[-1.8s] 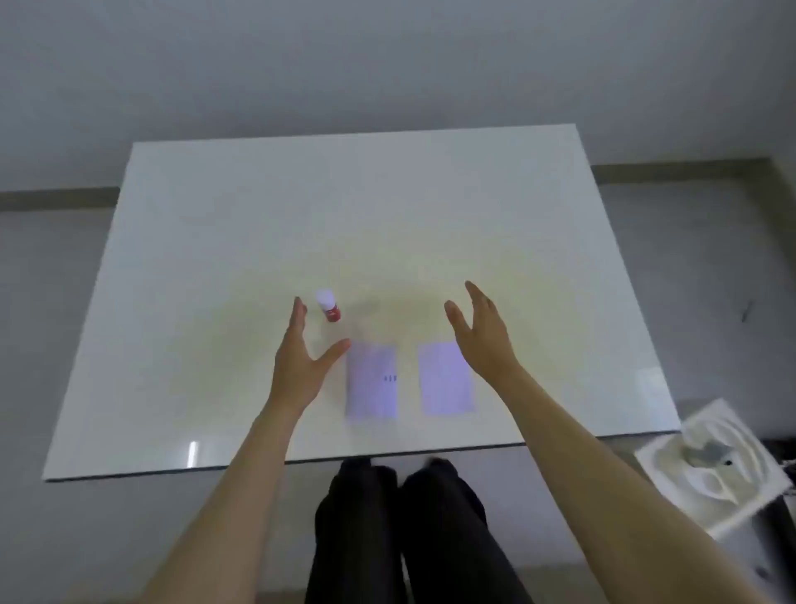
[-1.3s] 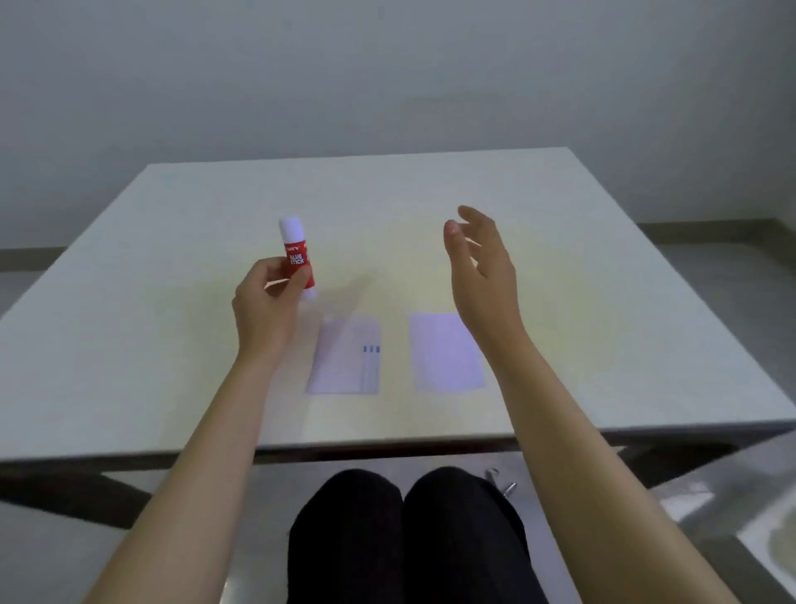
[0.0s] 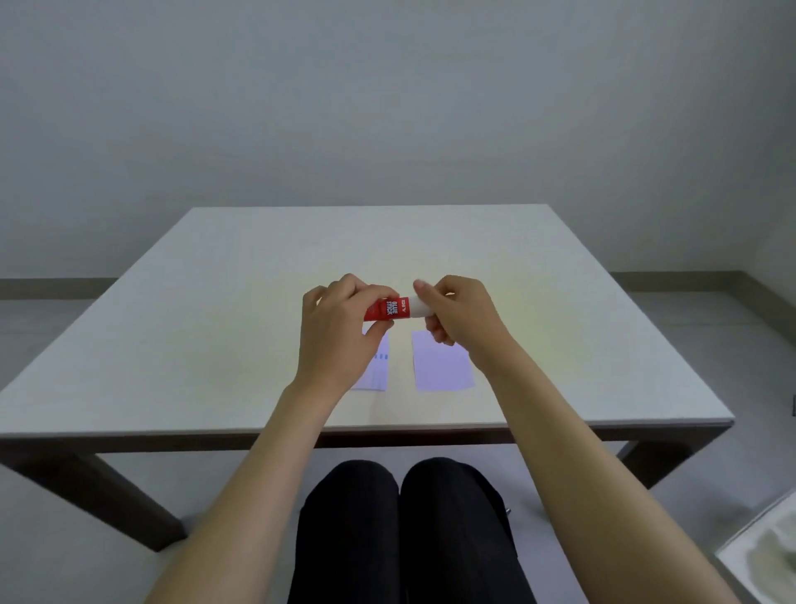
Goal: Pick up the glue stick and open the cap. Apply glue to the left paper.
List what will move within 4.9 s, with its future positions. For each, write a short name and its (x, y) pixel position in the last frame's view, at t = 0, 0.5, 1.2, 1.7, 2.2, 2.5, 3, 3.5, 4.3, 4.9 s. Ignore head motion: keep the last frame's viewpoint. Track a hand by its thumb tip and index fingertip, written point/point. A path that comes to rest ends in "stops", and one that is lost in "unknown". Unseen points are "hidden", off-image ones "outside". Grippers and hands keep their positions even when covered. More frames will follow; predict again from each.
red and white glue stick: (387, 309) (362, 323) (368, 288) (372, 300) (367, 293) (371, 290) (367, 300) (400, 303) (354, 340) (383, 319)
white glue stick cap: (422, 306) (478, 299) stops
left hand: (389, 317)/(391, 290) (369, 323)/(372, 307) (368, 283)/(370, 278) (375, 294)/(378, 284) (369, 290)/(374, 284) (374, 288)/(377, 282) (369, 297)/(376, 292) (339, 358)/(339, 313) (352, 387)/(352, 323) (351, 386)/(344, 324)
right hand: (416, 283)/(427, 306) (481, 302)/(475, 297) (394, 305)/(388, 295) (402, 285)/(399, 326) (393, 300)/(390, 297) (396, 293)/(395, 294) (380, 298)/(368, 302) (401, 291)/(398, 298) (343, 350)/(343, 349) (370, 326)/(369, 326)

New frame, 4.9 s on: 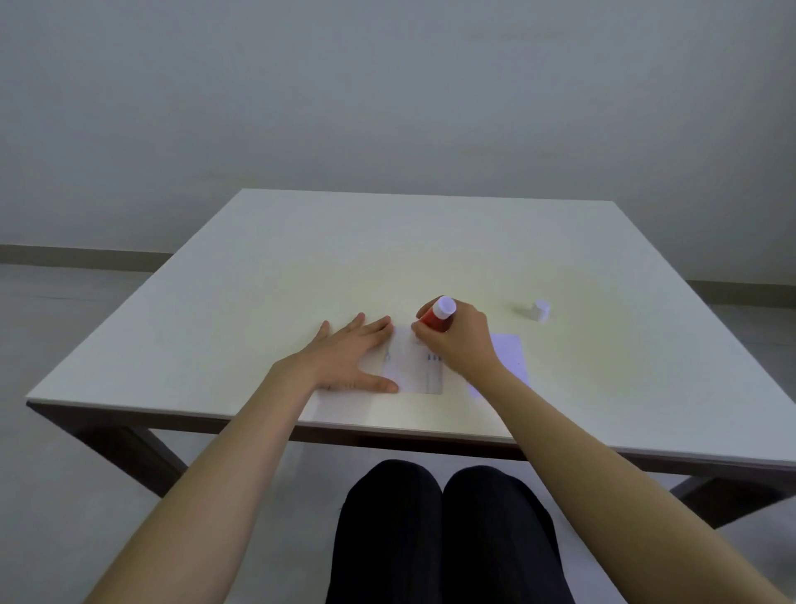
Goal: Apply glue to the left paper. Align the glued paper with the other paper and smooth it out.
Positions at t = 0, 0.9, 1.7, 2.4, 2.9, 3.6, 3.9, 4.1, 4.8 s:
red and white glue stick: (435, 318) (461, 334) (466, 329) (427, 340) (422, 318) (447, 296) (415, 276) (370, 274) (362, 289)
paper slip with printed text: (414, 360) (414, 360) (414, 360) (414, 360) (414, 360) (414, 360) (414, 360) (414, 360) (414, 339)
left hand: (397, 386)/(391, 319) (398, 386)/(390, 317) (397, 386)/(394, 317) (398, 386)/(391, 318) (400, 387)/(393, 317) (446, 299)/(445, 284) (419, 270)/(420, 269) (378, 260)/(373, 263) (365, 278)/(364, 281)
right hand: (421, 325)/(420, 325) (444, 344)/(440, 341) (449, 343)/(458, 331) (418, 340)/(423, 345) (412, 313)/(419, 321) (451, 296)/(443, 298) (451, 322)/(450, 316) (432, 348)/(430, 337) (408, 411)/(405, 409)

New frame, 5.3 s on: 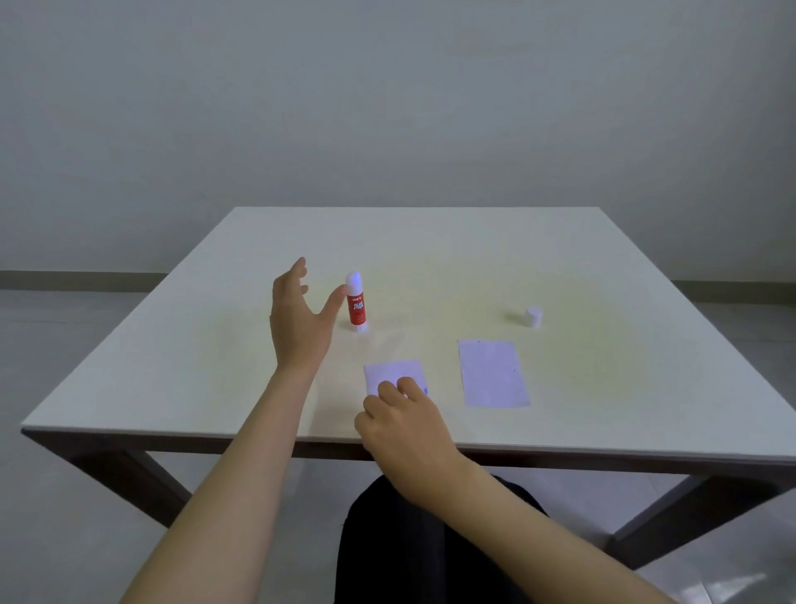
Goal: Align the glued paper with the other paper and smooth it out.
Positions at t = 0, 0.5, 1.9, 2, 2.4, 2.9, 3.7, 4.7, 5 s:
paper slip with printed text: (396, 377) (425, 331) (496, 364) (496, 364) (496, 367) (494, 371) (447, 375) stops
left hand: (342, 286)/(303, 261) (401, 342)/(413, 352) (465, 366)/(447, 351) (466, 367)/(448, 351) (465, 369)/(451, 355) (467, 369)/(455, 348) (426, 396)/(430, 343) (432, 398)/(429, 341) (432, 398)/(428, 341)
right hand: (397, 455)/(391, 460) (467, 332)/(465, 345) (519, 377)/(525, 388) (520, 377)/(527, 389) (522, 381)/(527, 391) (518, 382)/(517, 368) (456, 378)/(467, 361) (433, 364)/(447, 325) (424, 410)/(422, 360)

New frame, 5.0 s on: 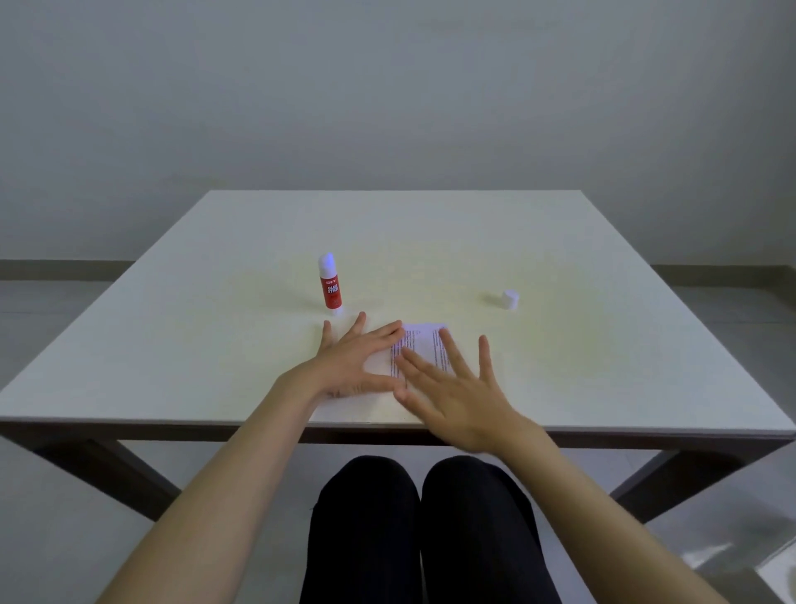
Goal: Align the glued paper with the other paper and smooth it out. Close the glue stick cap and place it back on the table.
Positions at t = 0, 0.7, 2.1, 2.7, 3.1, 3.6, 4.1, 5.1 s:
red and white glue stick: (331, 285) (331, 285) (331, 285) (331, 285) (331, 285) (331, 285) (329, 284) (392, 274)
left hand: (408, 382)/(405, 326) (406, 380)/(399, 317) (407, 384)/(399, 319) (404, 386)/(398, 321) (405, 387)/(399, 321) (398, 361)/(391, 316) (341, 286)/(338, 299) (406, 277)/(407, 276)
right hand: (397, 394)/(398, 344) (383, 389)/(393, 333) (400, 408)/(397, 350) (424, 356)/(431, 314) (428, 365)/(438, 318) (405, 390)/(413, 335) (399, 345)/(413, 302) (414, 295)/(410, 304)

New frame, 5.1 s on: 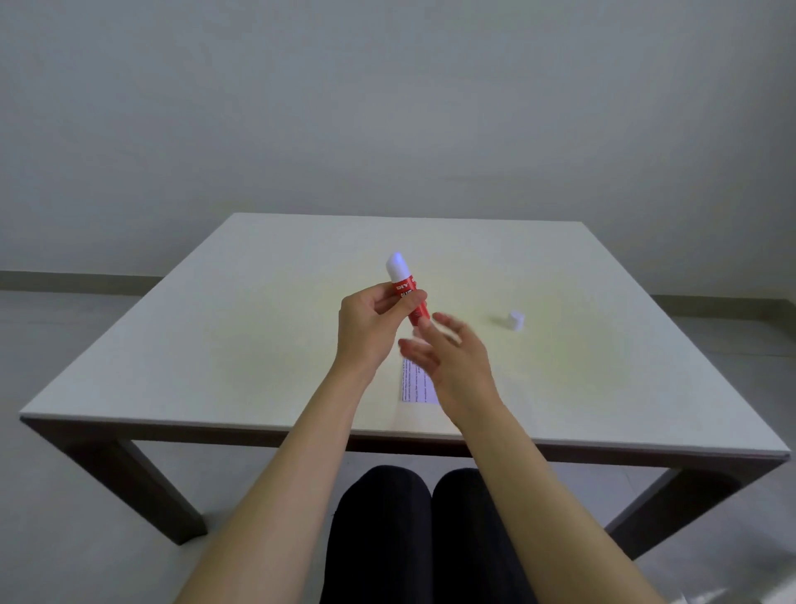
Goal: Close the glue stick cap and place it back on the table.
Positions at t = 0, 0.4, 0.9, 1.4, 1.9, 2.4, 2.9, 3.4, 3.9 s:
red and white glue stick: (409, 291) (422, 283) (428, 291) (427, 297) (396, 295) (396, 298) (389, 308) (392, 310) (375, 295)
white glue stick cap: (515, 320) (515, 320) (515, 320) (515, 320) (476, 298) (429, 271) (411, 295) (414, 294) (375, 271)
left hand: (422, 295)/(423, 294) (433, 280)/(434, 282) (438, 288)/(439, 290) (437, 291)/(438, 295) (403, 298)/(403, 288) (409, 297)/(408, 278) (405, 310)/(404, 294) (405, 316)/(409, 303) (378, 293)/(378, 292)
right hand: (429, 311)/(424, 320) (425, 319)/(434, 317) (434, 318)/(444, 323) (434, 326)/(442, 329) (512, 323)/(503, 318) (427, 277)/(423, 261) (400, 273)/(440, 302) (403, 292)/(406, 292) (445, 306)/(451, 325)

